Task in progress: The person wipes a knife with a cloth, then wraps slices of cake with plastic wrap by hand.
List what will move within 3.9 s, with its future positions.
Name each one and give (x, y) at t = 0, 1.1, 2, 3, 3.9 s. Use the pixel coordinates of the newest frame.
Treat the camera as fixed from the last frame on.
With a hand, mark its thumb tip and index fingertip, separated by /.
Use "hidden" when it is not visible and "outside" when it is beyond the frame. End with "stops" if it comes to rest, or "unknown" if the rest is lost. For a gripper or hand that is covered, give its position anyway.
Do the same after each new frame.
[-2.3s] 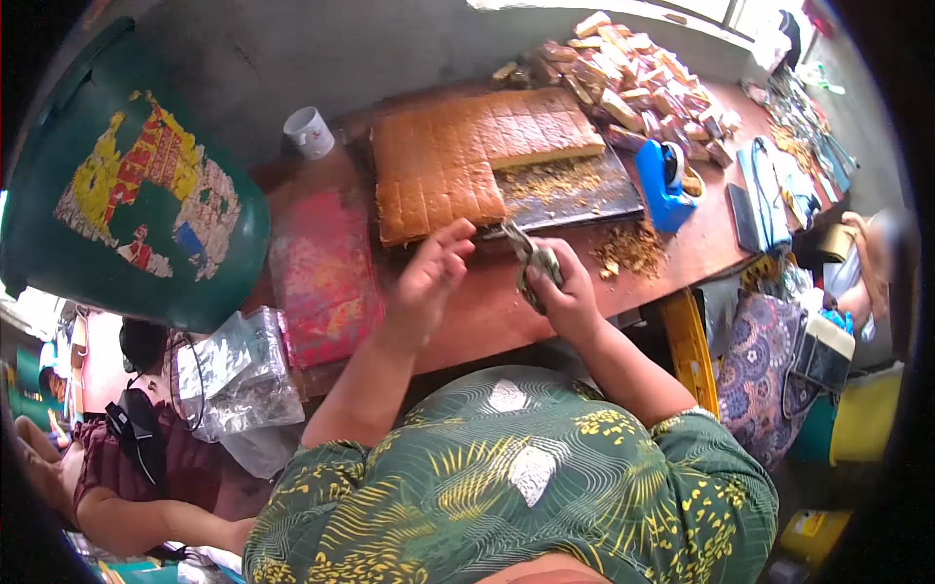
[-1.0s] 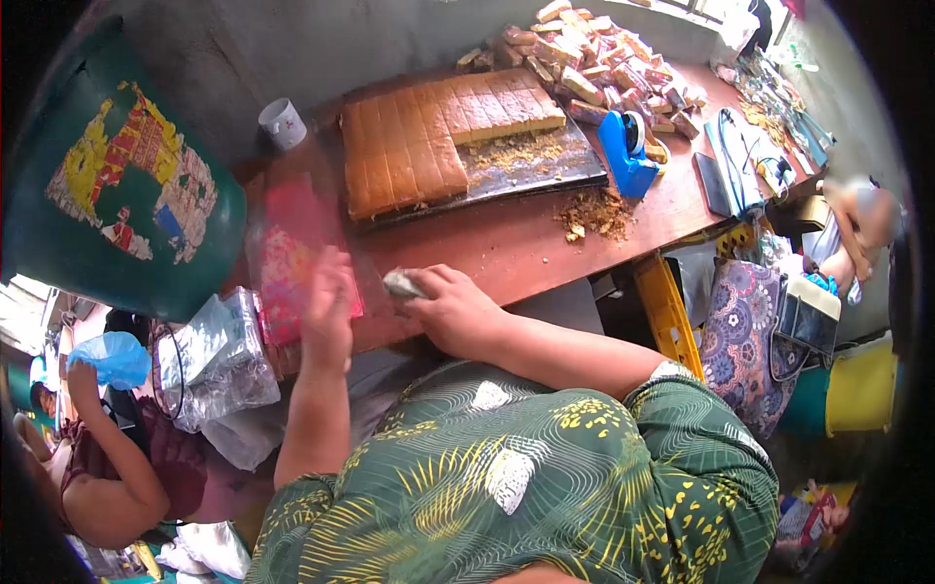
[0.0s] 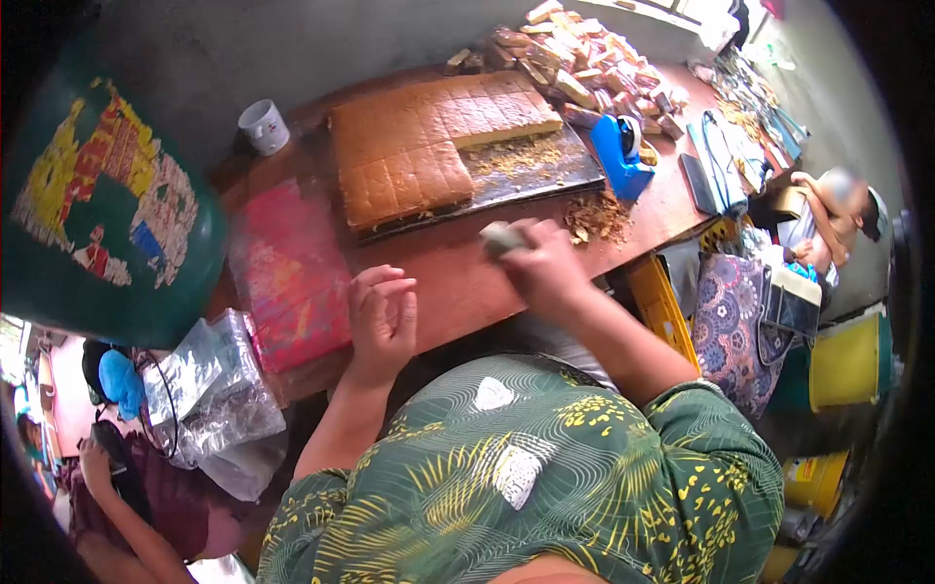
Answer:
pale green cloth: (503, 238) (591, 203) (514, 245) (472, 234) (477, 241)
left hand: (409, 293)/(410, 284) (415, 293)/(415, 285) (523, 273)/(501, 219) (469, 236)/(462, 221) (482, 246)/(481, 238)
right hand: (509, 271)/(499, 262) (620, 169)/(593, 189) (582, 195)/(501, 210) (534, 239)/(528, 213) (481, 299)/(472, 243)

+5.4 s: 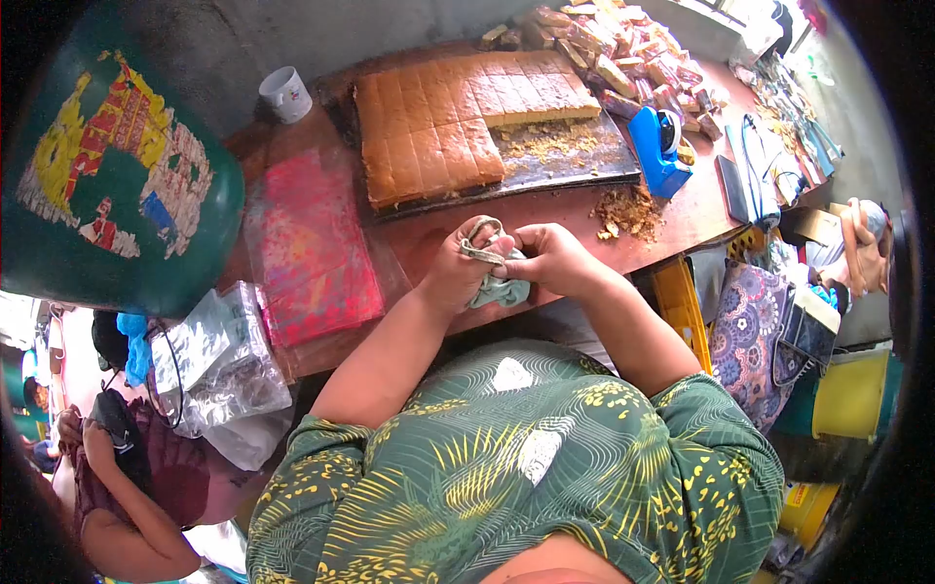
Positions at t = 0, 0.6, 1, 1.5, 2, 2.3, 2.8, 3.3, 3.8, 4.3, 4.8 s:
pale green cloth: (497, 274) (505, 280) (504, 277) (492, 244) (495, 244) (485, 239) (490, 234) (502, 240) (502, 236) (470, 225) (439, 220)
left hand: (509, 239)/(487, 243) (512, 247)/(508, 242) (506, 239)/(499, 240) (479, 211)/(459, 226) (491, 227)/(485, 190) (483, 227)/(479, 190) (496, 255)/(502, 193) (506, 264)/(512, 198) (522, 256)/(516, 205) (481, 225)/(485, 209) (433, 206)/(451, 202)
right hand: (497, 271)/(498, 262) (518, 266)/(519, 279) (522, 264)/(513, 271) (648, 190)/(556, 201) (612, 200)/(530, 188) (601, 211)/(528, 187) (583, 232)/(517, 200) (609, 208)/(535, 191) (584, 232)/(524, 197) (494, 305)/(476, 222) (474, 327)/(454, 238)

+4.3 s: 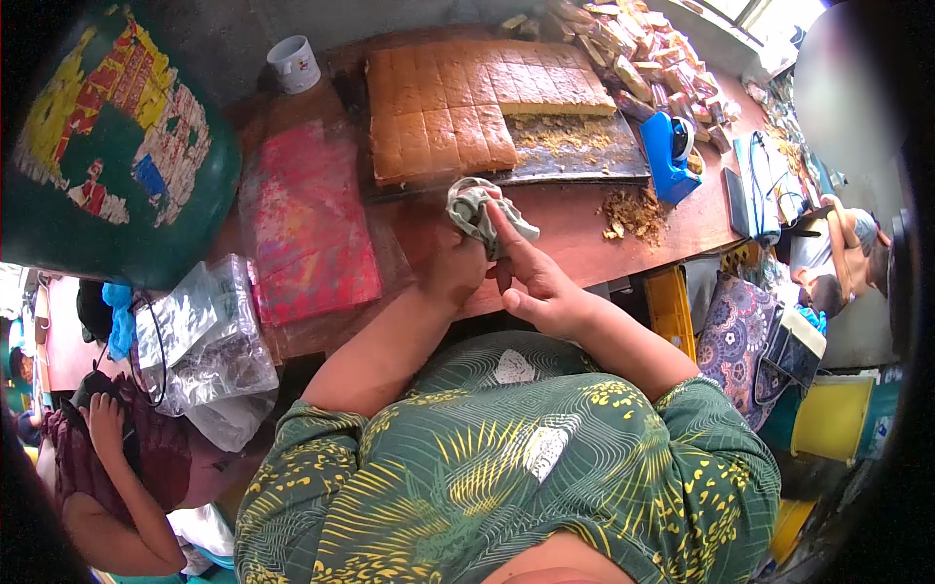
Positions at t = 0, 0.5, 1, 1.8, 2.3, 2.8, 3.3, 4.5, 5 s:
pale green cloth: (482, 213) (457, 203) (479, 218) (574, 217) (718, 207) stops
left hand: (491, 213)/(495, 197) (442, 189)/(461, 187) (481, 204)/(489, 199) (528, 251)/(529, 197) (423, 209)/(481, 223) (338, 229)/(411, 200) (329, 213)/(307, 213) (312, 207)/(301, 212) (312, 203)/(304, 212)
right hand: (503, 298)/(487, 210) (480, 319)/(465, 224) (518, 267)/(515, 192) (583, 241)/(578, 214) (713, 211)/(743, 191) (551, 201)/(559, 183) (523, 272)/(512, 222) (601, 220)/(608, 186) (513, 164)/(523, 93)

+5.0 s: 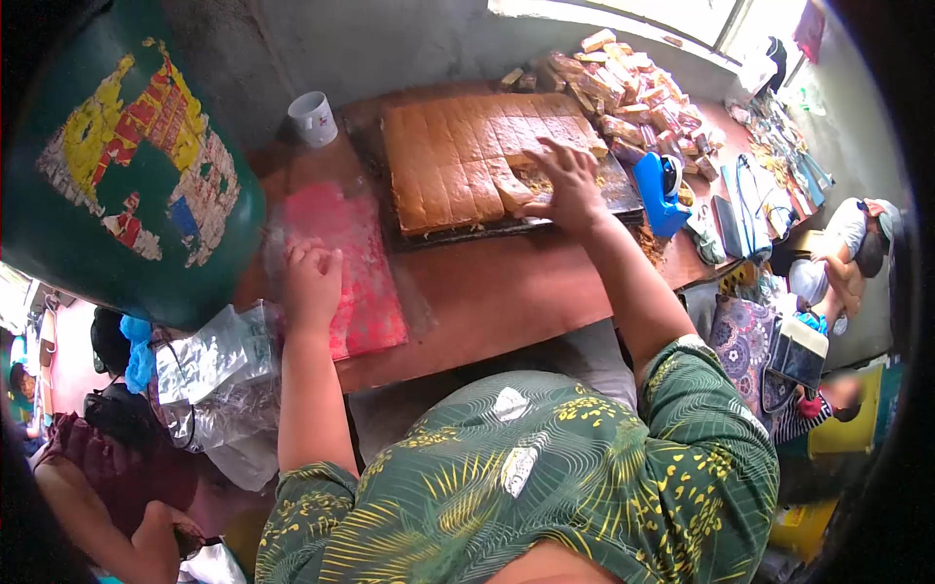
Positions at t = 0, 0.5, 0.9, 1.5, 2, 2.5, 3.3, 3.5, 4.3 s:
golden cake slice: (513, 184) (511, 179) (589, 189) (524, 272) (507, 282) stops
clear plastic wrapper with red print: (343, 269) (343, 267) (375, 265) (504, 301) (507, 304) (508, 306) (509, 304) stops
left hand: (338, 253)/(330, 261) (342, 256)/(329, 259) (408, 215)/(410, 208) (489, 335)/(460, 277) (484, 334)/(463, 290) (480, 342)/(478, 319) (357, 448)/(351, 447) (328, 444)/(331, 434) (507, 238)/(508, 211)
right hand: (521, 214)/(527, 148) (520, 200)/(523, 155) (599, 197)/(592, 185) (543, 294)/(535, 248) (527, 295)/(516, 244) (630, 246)/(620, 234) (592, 265)/(600, 250) (582, 292)/(593, 274) (543, 345)/(538, 334)

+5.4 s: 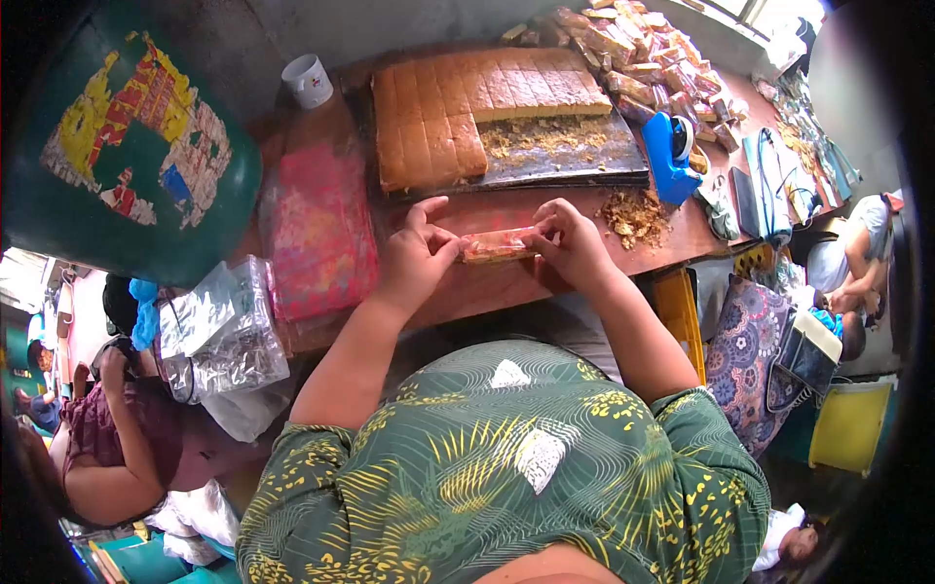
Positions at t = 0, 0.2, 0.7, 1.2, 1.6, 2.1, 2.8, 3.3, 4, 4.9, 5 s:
pale green cloth: (717, 209) (717, 209) (717, 209) (708, 223) (691, 351) hidden hidden (670, 490) hidden hidden hidden
left hand: (461, 243)/(443, 200) (449, 239)/(431, 202) (343, 408)/(339, 395) (370, 370)/(371, 339) (470, 294)/(468, 255) (451, 288)/(449, 246) (452, 287)/(452, 247) (451, 287)/(452, 245) (443, 273)/(452, 231) (462, 284)/(455, 237) (460, 285)/(450, 236)
right hand: (525, 240)/(536, 222) (525, 239)/(536, 219) (558, 243)/(574, 201) (711, 233)/(717, 229) (699, 366)/(704, 352) (644, 441)/(652, 429) (644, 456)/(653, 456) (701, 405)/(696, 412) (668, 305)/(674, 286) (533, 318)/(534, 311) (531, 316)/(532, 310)

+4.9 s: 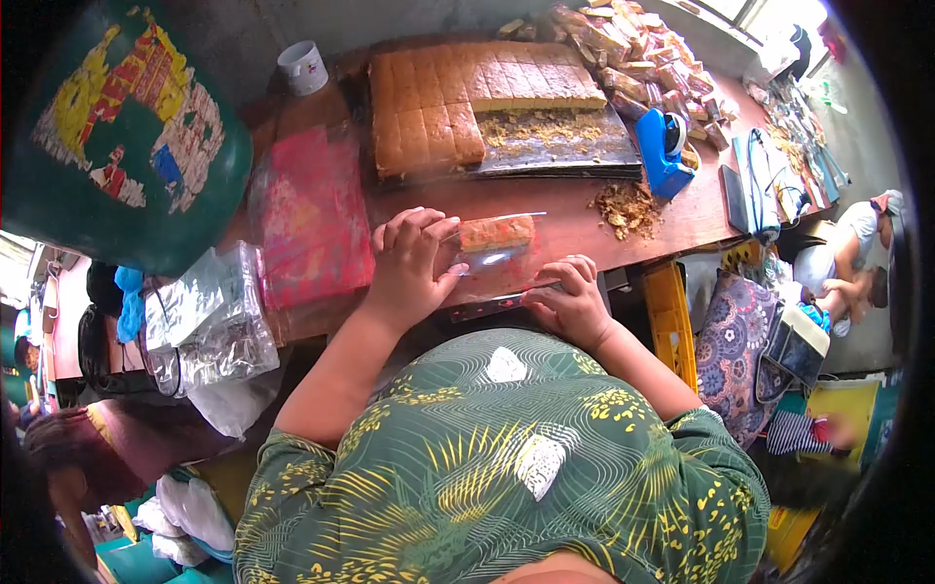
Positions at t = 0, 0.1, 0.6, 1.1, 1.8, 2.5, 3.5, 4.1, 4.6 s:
left hand: (458, 270)/(454, 222) (457, 272)/(449, 221) (355, 369)/(341, 350) (298, 332)/(296, 318) (382, 294)/(378, 272) (456, 228)/(464, 210) (460, 223)/(455, 195) (455, 238)/(449, 232) (451, 254)/(452, 244)
right hand: (529, 306)/(530, 299) (527, 304)/(529, 297) (523, 303)/(525, 299) (524, 299)/(525, 297) (523, 303)/(525, 299) (528, 249)/(531, 241) (535, 225)/(542, 223) (538, 234)/(542, 226) (553, 246)/(539, 240)

